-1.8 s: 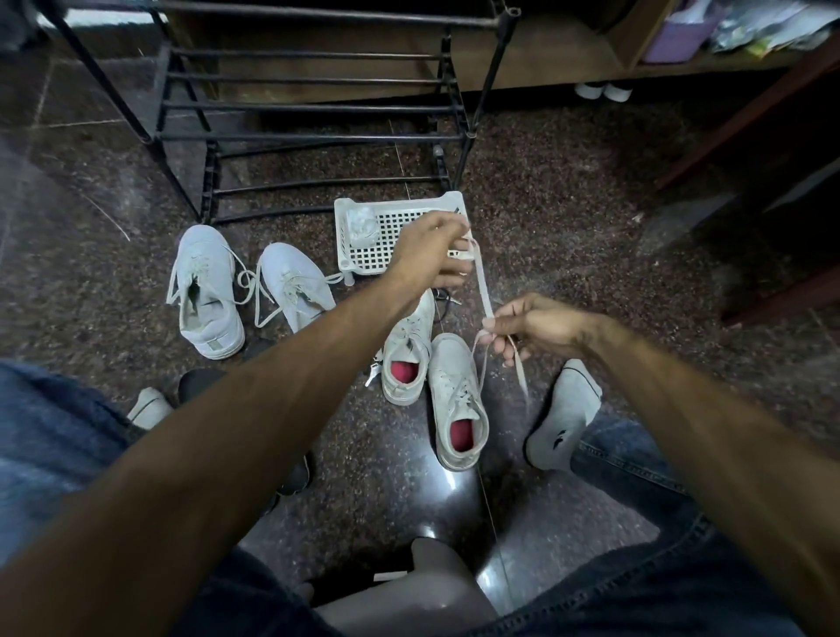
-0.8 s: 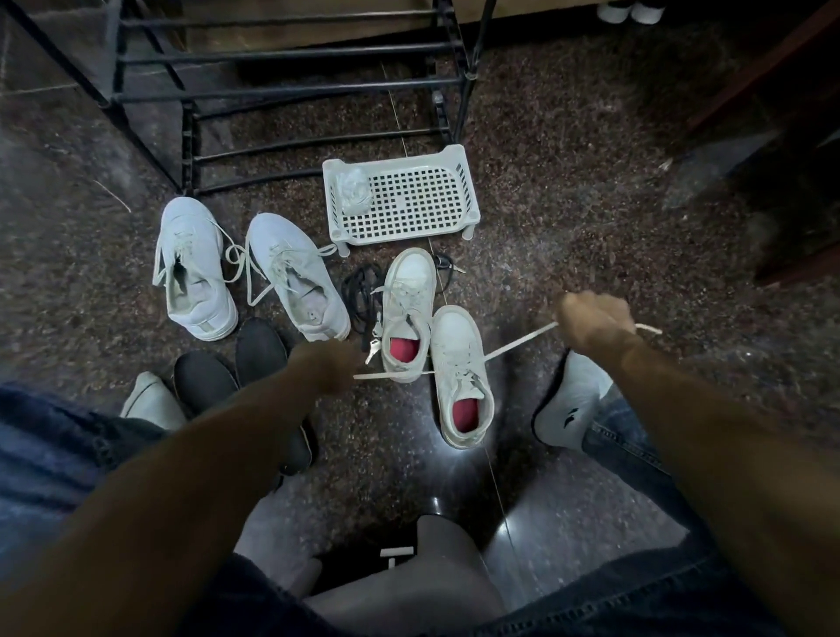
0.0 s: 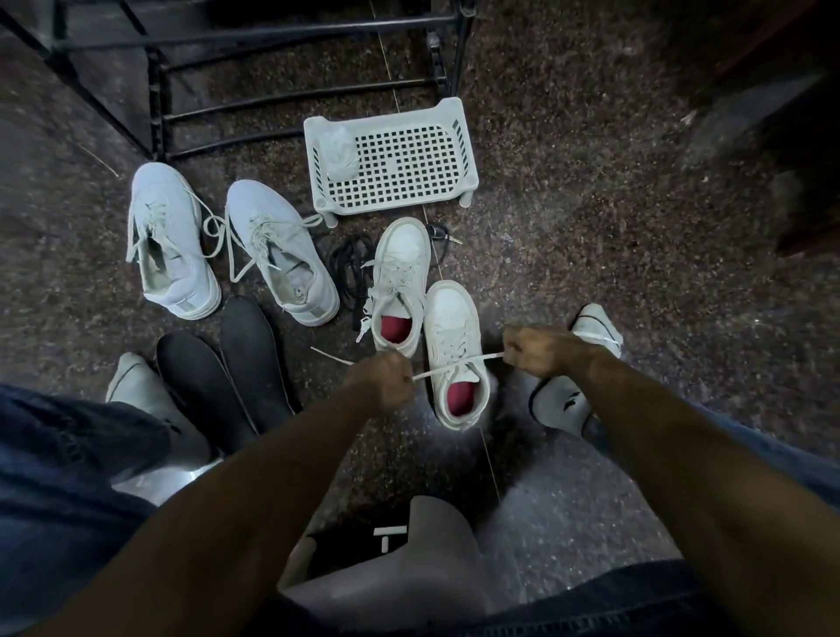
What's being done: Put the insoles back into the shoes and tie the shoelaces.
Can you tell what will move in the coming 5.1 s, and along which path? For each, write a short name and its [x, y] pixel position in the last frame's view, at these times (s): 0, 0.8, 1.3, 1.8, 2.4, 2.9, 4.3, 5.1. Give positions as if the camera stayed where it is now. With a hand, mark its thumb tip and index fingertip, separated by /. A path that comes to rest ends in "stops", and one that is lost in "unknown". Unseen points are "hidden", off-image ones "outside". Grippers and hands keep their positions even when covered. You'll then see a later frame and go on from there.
left hand: [406, 375]/[403, 382] [436, 341]/[429, 318] [493, 360]/[495, 356] [460, 339]/[470, 348] [464, 335]/[461, 355] [451, 369]/[452, 363] [450, 370]/[448, 361] [453, 377]/[442, 372]
right hand: [504, 351]/[513, 356] [499, 293]/[499, 311] [500, 287]/[490, 298] [489, 358]/[481, 352] [457, 365]/[471, 378] [467, 360]/[466, 367] [472, 370]/[462, 361] [467, 374]/[455, 367]

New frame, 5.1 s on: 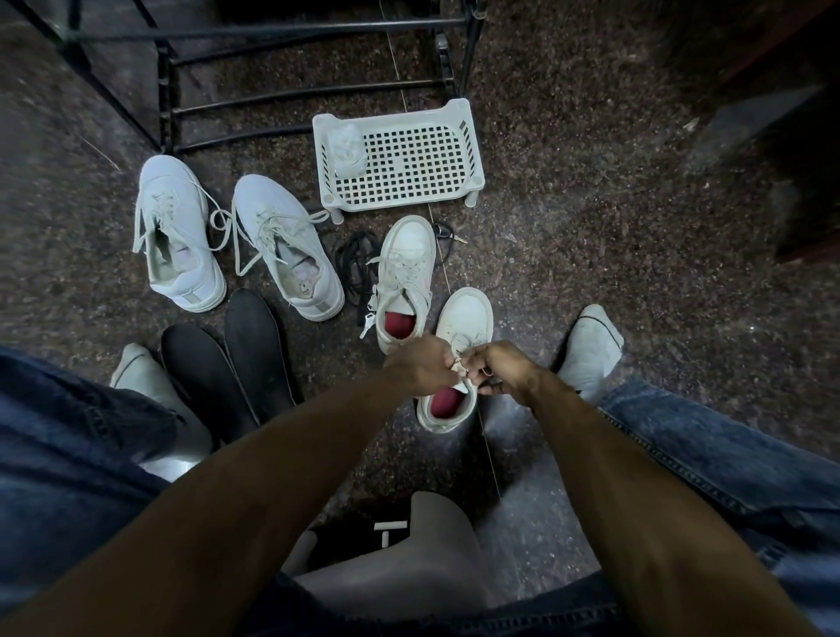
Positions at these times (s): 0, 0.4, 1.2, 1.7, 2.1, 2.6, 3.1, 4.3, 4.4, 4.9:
off-white sneaker with red insole: [457, 359] [457, 360] [457, 352] [458, 357] [461, 345] [491, 314] outside outside outside outside
off-white sneaker with red insole: [404, 282] [404, 282] [403, 283] [403, 281] [403, 286] [394, 306] outside outside outside outside
left hand: [457, 374]/[446, 368] [447, 361]/[438, 370] [418, 354]/[411, 354] [394, 359]/[407, 328] [405, 338]/[401, 317] [413, 288]/[407, 281] outside outside outside outside
right hand: [470, 371]/[459, 364] [482, 363]/[473, 365] [444, 383]/[451, 376] [423, 418]/[435, 405] [424, 379]/[442, 378] [459, 316]/[480, 306] outside outside outside outside

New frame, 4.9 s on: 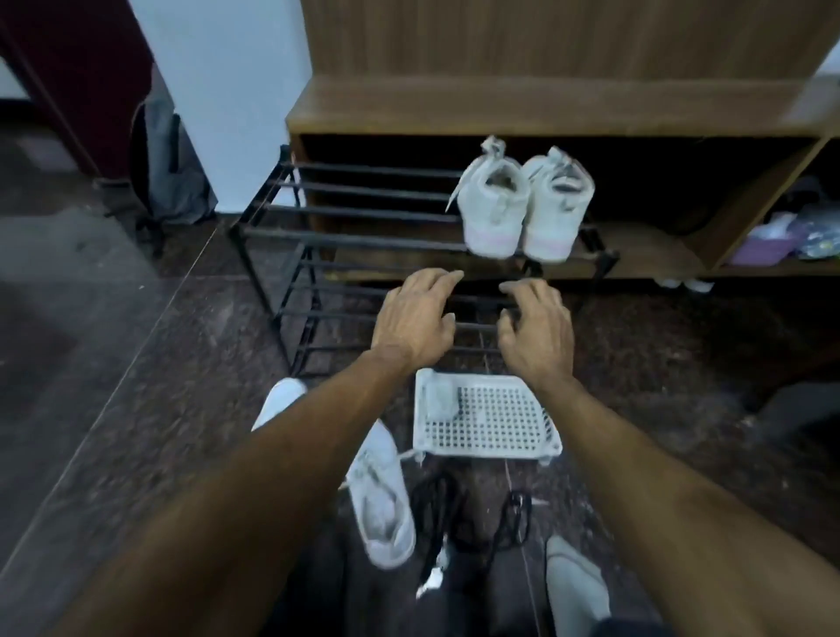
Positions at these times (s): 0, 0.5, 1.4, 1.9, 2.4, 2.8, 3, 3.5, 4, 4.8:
white sneaker: [378, 493] [378, 493] [378, 493] [378, 493] [367, 465] [368, 464] [368, 464] [366, 493] [359, 521] [369, 529]
black insole: [316, 603] [316, 603] [315, 586] [401, 531] [404, 499] [401, 501] [401, 503] [405, 520] [406, 550] [391, 569]
left hand: [450, 315]/[456, 271] outside [294, 569]/[296, 582] [353, 508]/[354, 533] [362, 496]/[367, 467] [366, 483]/[368, 464] [365, 477]/[368, 462] [365, 500]/[358, 493] [358, 525]/[355, 529] [363, 525]/[357, 528]
right hand: [507, 317]/[503, 291] outside [317, 623]/[321, 577] [389, 561]/[409, 520] [399, 532]/[407, 515] [398, 536]/[404, 516] [398, 538]/[402, 518] [397, 544]/[405, 527] [409, 595]/[428, 543] [384, 597]/[403, 557]

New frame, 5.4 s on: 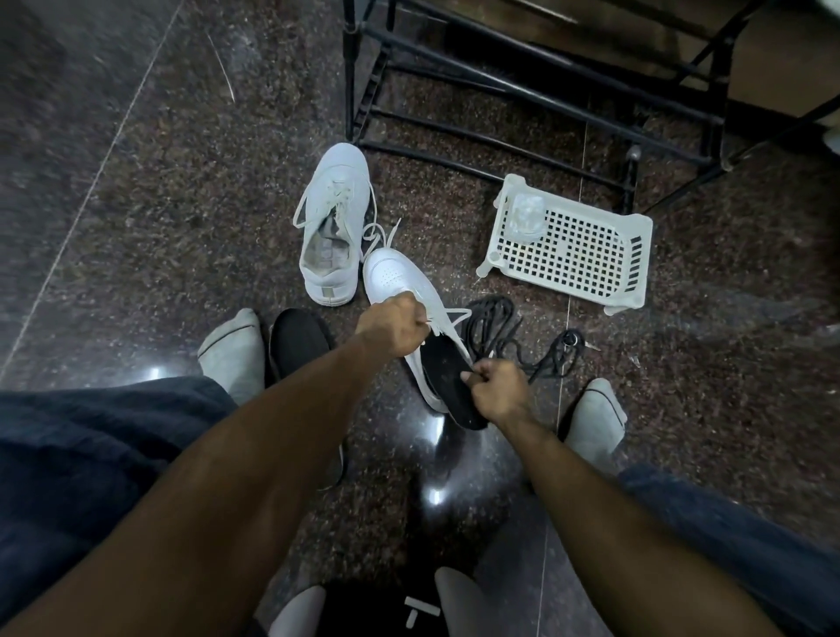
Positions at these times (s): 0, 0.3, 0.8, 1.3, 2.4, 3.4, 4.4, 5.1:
white sneaker: [417, 328] [420, 326] [422, 328] [420, 327] [420, 325] [423, 355] [422, 355] [432, 373]
black insole: [451, 378] [438, 366] [443, 365] [439, 362] [442, 363] [428, 405] stops
left hand: [425, 325]/[418, 322] [427, 328]/[422, 326] [427, 329]/[422, 326] [428, 327]/[424, 327] [429, 331]/[426, 334] [379, 342]/[386, 350] [410, 375]/[395, 373] [410, 319]/[394, 332]
right hand: [461, 376]/[468, 387] [450, 354]/[449, 346] [463, 414]/[463, 393] [430, 405]/[438, 392] [421, 406]/[439, 381] [465, 368]/[467, 382] [452, 375]/[453, 375] [497, 372]/[482, 362]

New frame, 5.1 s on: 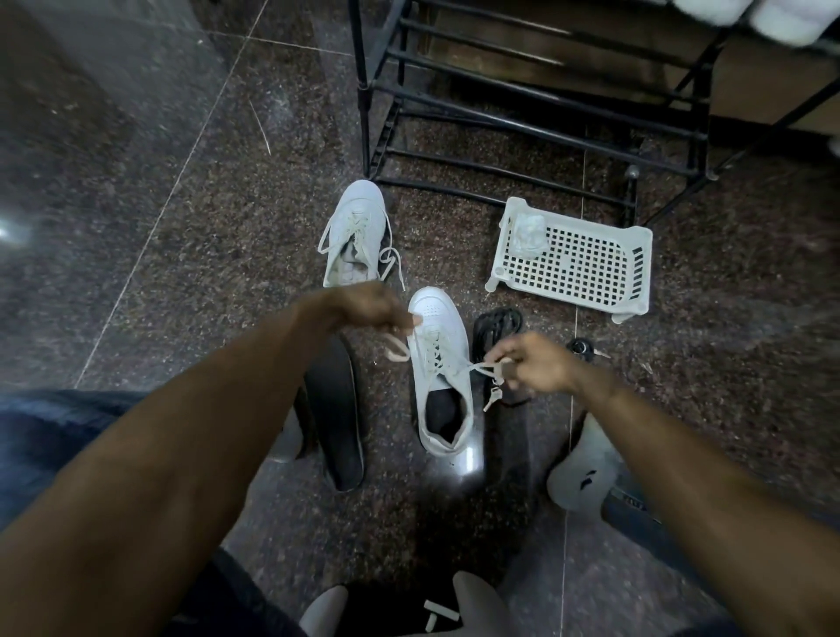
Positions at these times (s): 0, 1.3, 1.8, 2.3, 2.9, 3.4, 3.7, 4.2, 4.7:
left hand: [418, 324]/[404, 336] [505, 337]/[492, 354] [530, 206]/[496, 226] [435, 287]/[443, 297] [449, 310]/[457, 282] [363, 340]/[362, 328] [420, 376]/[417, 378] [411, 330]/[416, 330] [421, 347]/[413, 325]
right hand: [500, 371]/[486, 363] [473, 356]/[474, 368] [504, 292]/[487, 290] [475, 288]/[474, 281] [486, 305]/[480, 298] [539, 358]/[524, 345] [461, 375]/[453, 372] [481, 340]/[480, 344] [496, 331]/[495, 330]

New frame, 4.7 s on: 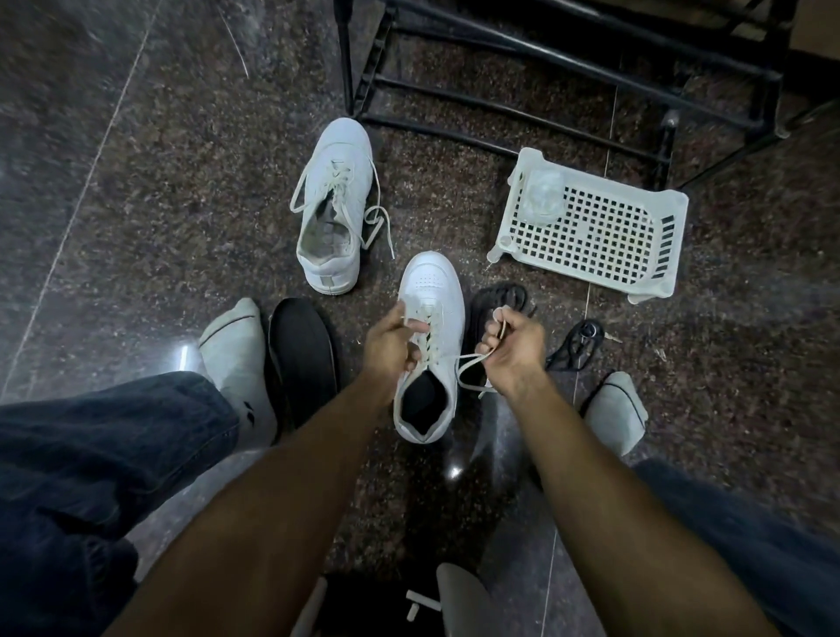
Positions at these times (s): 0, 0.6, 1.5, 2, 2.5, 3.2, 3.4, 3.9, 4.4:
left hand: [410, 330]/[402, 302] [448, 327]/[448, 344] [437, 330]/[425, 352] [421, 368]/[421, 359] [416, 354]/[418, 347] [430, 361]/[416, 371] [427, 351]/[410, 372] [396, 365]/[384, 368] [344, 357]/[340, 362]
right hand: [498, 316]/[498, 317] [451, 338]/[442, 330] [437, 362]/[431, 370] [436, 359]/[431, 356] [429, 365]/[426, 367] [443, 373]/[432, 365] [440, 368]/[422, 367] [482, 365]/[471, 363] [400, 440]/[416, 428]

